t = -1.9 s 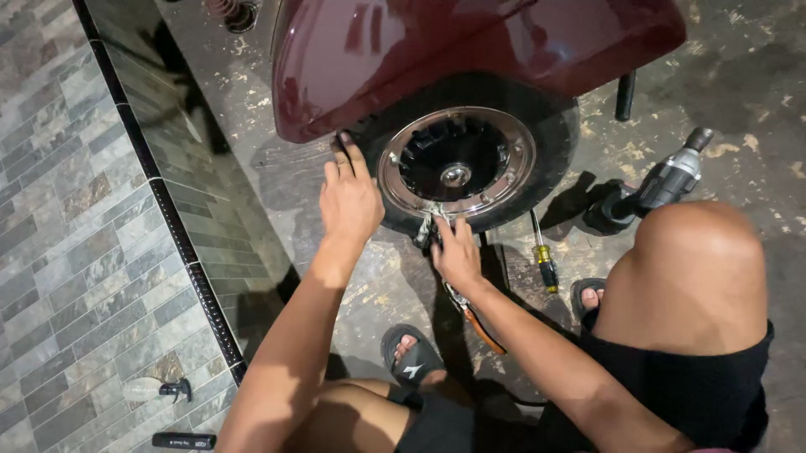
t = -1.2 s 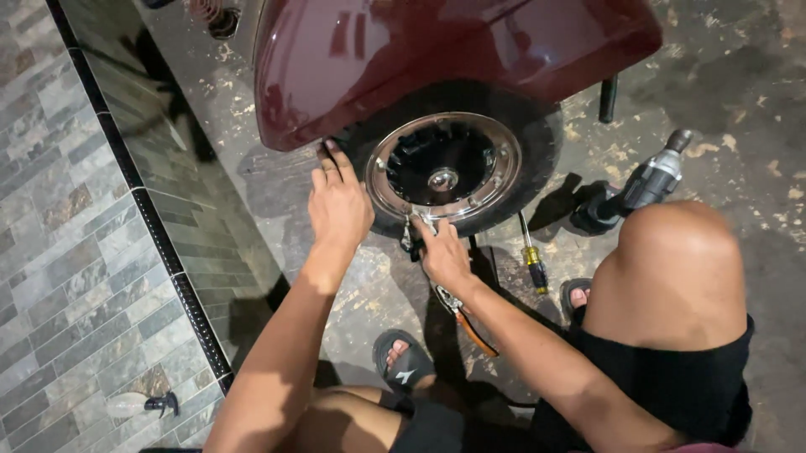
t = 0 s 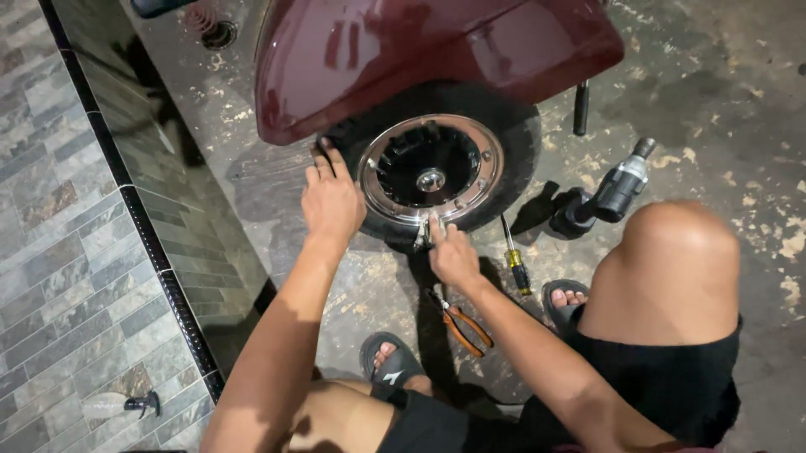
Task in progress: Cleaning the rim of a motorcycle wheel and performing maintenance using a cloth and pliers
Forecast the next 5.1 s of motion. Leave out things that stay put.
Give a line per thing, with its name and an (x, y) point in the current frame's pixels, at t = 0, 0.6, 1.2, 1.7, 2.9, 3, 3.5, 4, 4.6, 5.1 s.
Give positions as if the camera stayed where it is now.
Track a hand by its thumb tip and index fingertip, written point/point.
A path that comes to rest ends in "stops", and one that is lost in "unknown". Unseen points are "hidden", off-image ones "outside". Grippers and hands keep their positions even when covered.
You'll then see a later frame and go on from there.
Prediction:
blue and white cleaning cloth: (426, 230) (451, 221) (473, 211) (479, 212) (507, 191) (508, 194) (507, 191) (501, 203) (494, 197) (471, 215)
left hand: (357, 188)/(323, 142) (409, 235)/(400, 189) (456, 236)/(459, 205) (463, 226)/(463, 201) (510, 223)/(492, 186) (501, 214)/(493, 185) (505, 211)/(495, 190) (494, 220)/(488, 194) (490, 222)/(487, 200) (458, 231)/(453, 209)
right hand: (436, 252)/(433, 221) (464, 239)/(459, 212) (485, 211)/(473, 204) (493, 214)/(478, 201) (519, 183)/(506, 171) (521, 185)/(509, 173) (510, 203)/(500, 183) (516, 201)/(500, 188) (502, 205)/(490, 189) (488, 214)/(471, 201)

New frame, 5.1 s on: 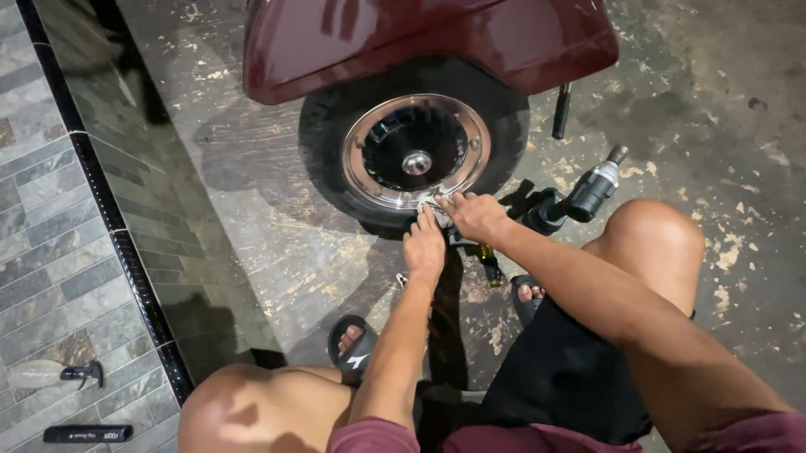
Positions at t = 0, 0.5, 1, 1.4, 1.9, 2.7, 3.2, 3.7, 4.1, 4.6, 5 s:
blue and white cleaning cloth: (442, 213) (450, 209) (443, 216) (415, 224) (437, 218) (456, 189) (444, 186) (440, 186) (432, 194) (442, 177) (434, 172)
left hand: (428, 227)/(425, 205) (434, 229)/(436, 202) (420, 217)/(405, 203) (325, 161)/(289, 163) (357, 144)/(300, 132) (348, 140)/(290, 139) (348, 141)/(293, 139) (343, 146)/(292, 142) (352, 143)/(293, 140) (347, 136)/(290, 133) (345, 135)/(288, 132)
right hand: (459, 213)/(444, 199) (463, 212)/(453, 197) (463, 205)/(448, 195) (427, 209)/(437, 204) (448, 209)/(444, 213) (482, 185)/(475, 185) (468, 162)/(463, 176) (466, 159)/(463, 174) (472, 175)/(460, 180) (476, 159)/(467, 168) (475, 149)/(460, 170)

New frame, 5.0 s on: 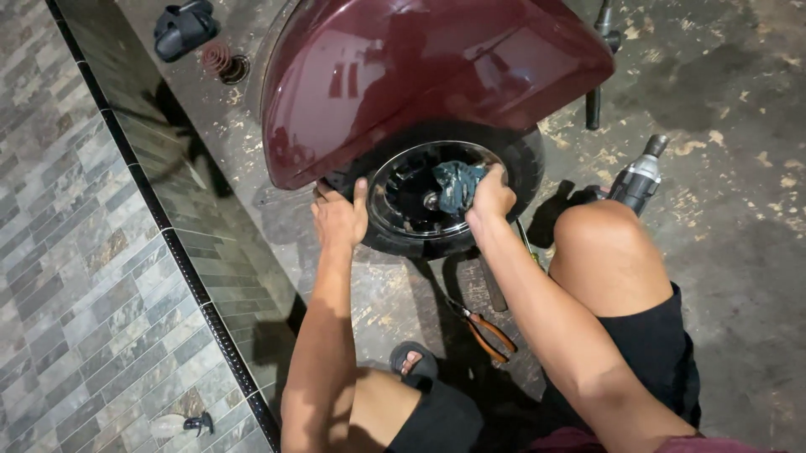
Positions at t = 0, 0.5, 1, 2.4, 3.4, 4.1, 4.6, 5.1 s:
blue and white cleaning cloth: (458, 185) (458, 189) (467, 208) (453, 218) (452, 225) (430, 211) (442, 221) (442, 226)
right hand: (493, 156)/(486, 175) (494, 159)/(492, 179) (508, 187)/(496, 186) (478, 197)/(473, 203) (481, 205)/(480, 198) (421, 201)/(447, 186) (442, 202)/(454, 193) (441, 210)/(455, 204)

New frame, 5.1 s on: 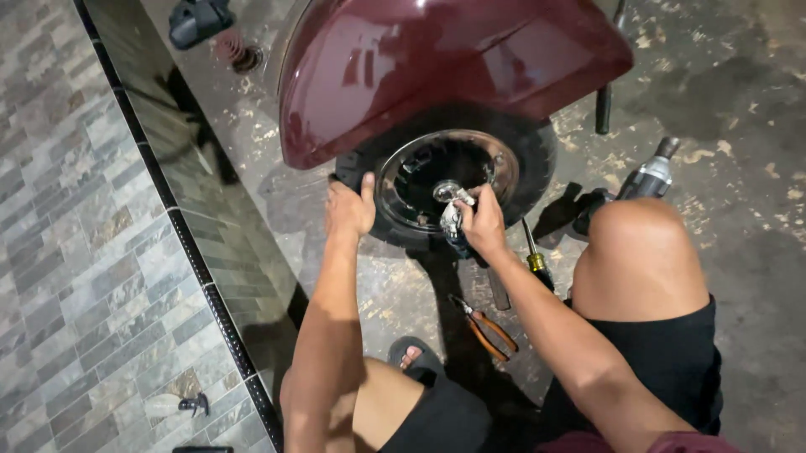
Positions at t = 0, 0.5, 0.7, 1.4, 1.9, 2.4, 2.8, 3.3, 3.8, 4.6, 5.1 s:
blue and white cleaning cloth: (455, 218) (448, 200) (447, 203) (485, 220) (494, 218) (459, 224) (420, 242) (402, 221) (408, 226) (437, 237) (437, 238)
left hand: (368, 177)/(332, 183) (372, 174)/(336, 184) (370, 177)/(335, 183) (370, 172)/(333, 177) (372, 172)/(333, 173) (369, 169)/(351, 177) (368, 170)/(350, 177) (367, 170)/(349, 177) (364, 172)/(338, 167) (365, 177)/(338, 172) (363, 177)/(339, 178)
right hand: (454, 202)/(469, 195) (439, 193)/(456, 188) (440, 196)/(458, 197) (522, 195)/(523, 200) (529, 187)/(540, 194) (460, 209)/(469, 201) (419, 235)/(421, 218) (402, 229)/(398, 212) (410, 241)/(409, 224) (435, 262)/(437, 231) (435, 263)/(439, 232)

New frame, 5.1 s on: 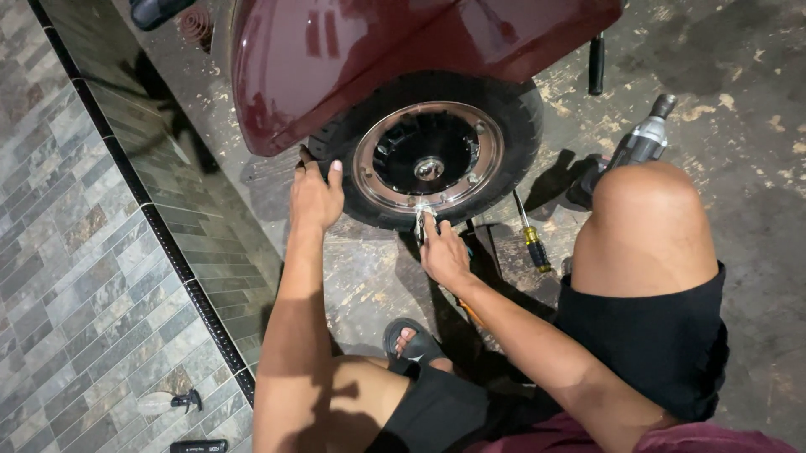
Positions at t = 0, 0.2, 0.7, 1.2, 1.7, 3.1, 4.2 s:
blue and white cleaning cloth: (424, 220) (426, 220) (429, 213) (424, 209) (428, 217) (497, 175) (408, 204)
left hand: (338, 163)/(314, 164) (336, 168)/(304, 158) (337, 163)/(316, 165) (335, 162)/(315, 165) (610, 296)/(620, 304) (361, 144)/(326, 155) (361, 157)/(333, 171)
right hand: (424, 246)/(426, 214) (426, 244)/(430, 211) (425, 232)/(436, 200) (422, 223)/(437, 192) (431, 225)/(440, 197) (508, 166)/(547, 138) (385, 217)/(379, 197)

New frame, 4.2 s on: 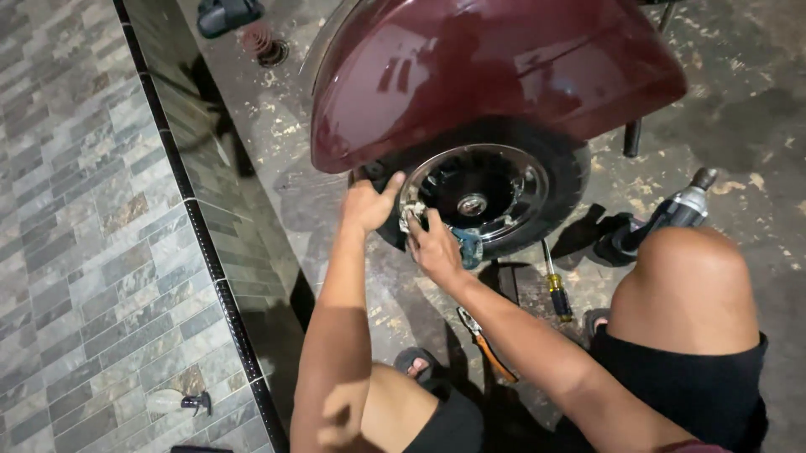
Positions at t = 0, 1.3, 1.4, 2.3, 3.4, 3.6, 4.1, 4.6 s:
blue and white cleaning cloth: (435, 229) (441, 242) (433, 235) (445, 240) (431, 237) (451, 245) (477, 252) (466, 257)
left hand: (403, 178)/(369, 188) (404, 173)/(371, 189) (401, 172)/(369, 188) (387, 190)/(357, 193) (382, 202)/(354, 197) stops
right hand: (411, 238)/(408, 218) (422, 256)/(412, 236) (414, 248)/(410, 224) (441, 260)/(443, 234) (430, 254)/(429, 227) (452, 262)/(451, 234) (480, 259)/(488, 235) (469, 261)/(476, 229)

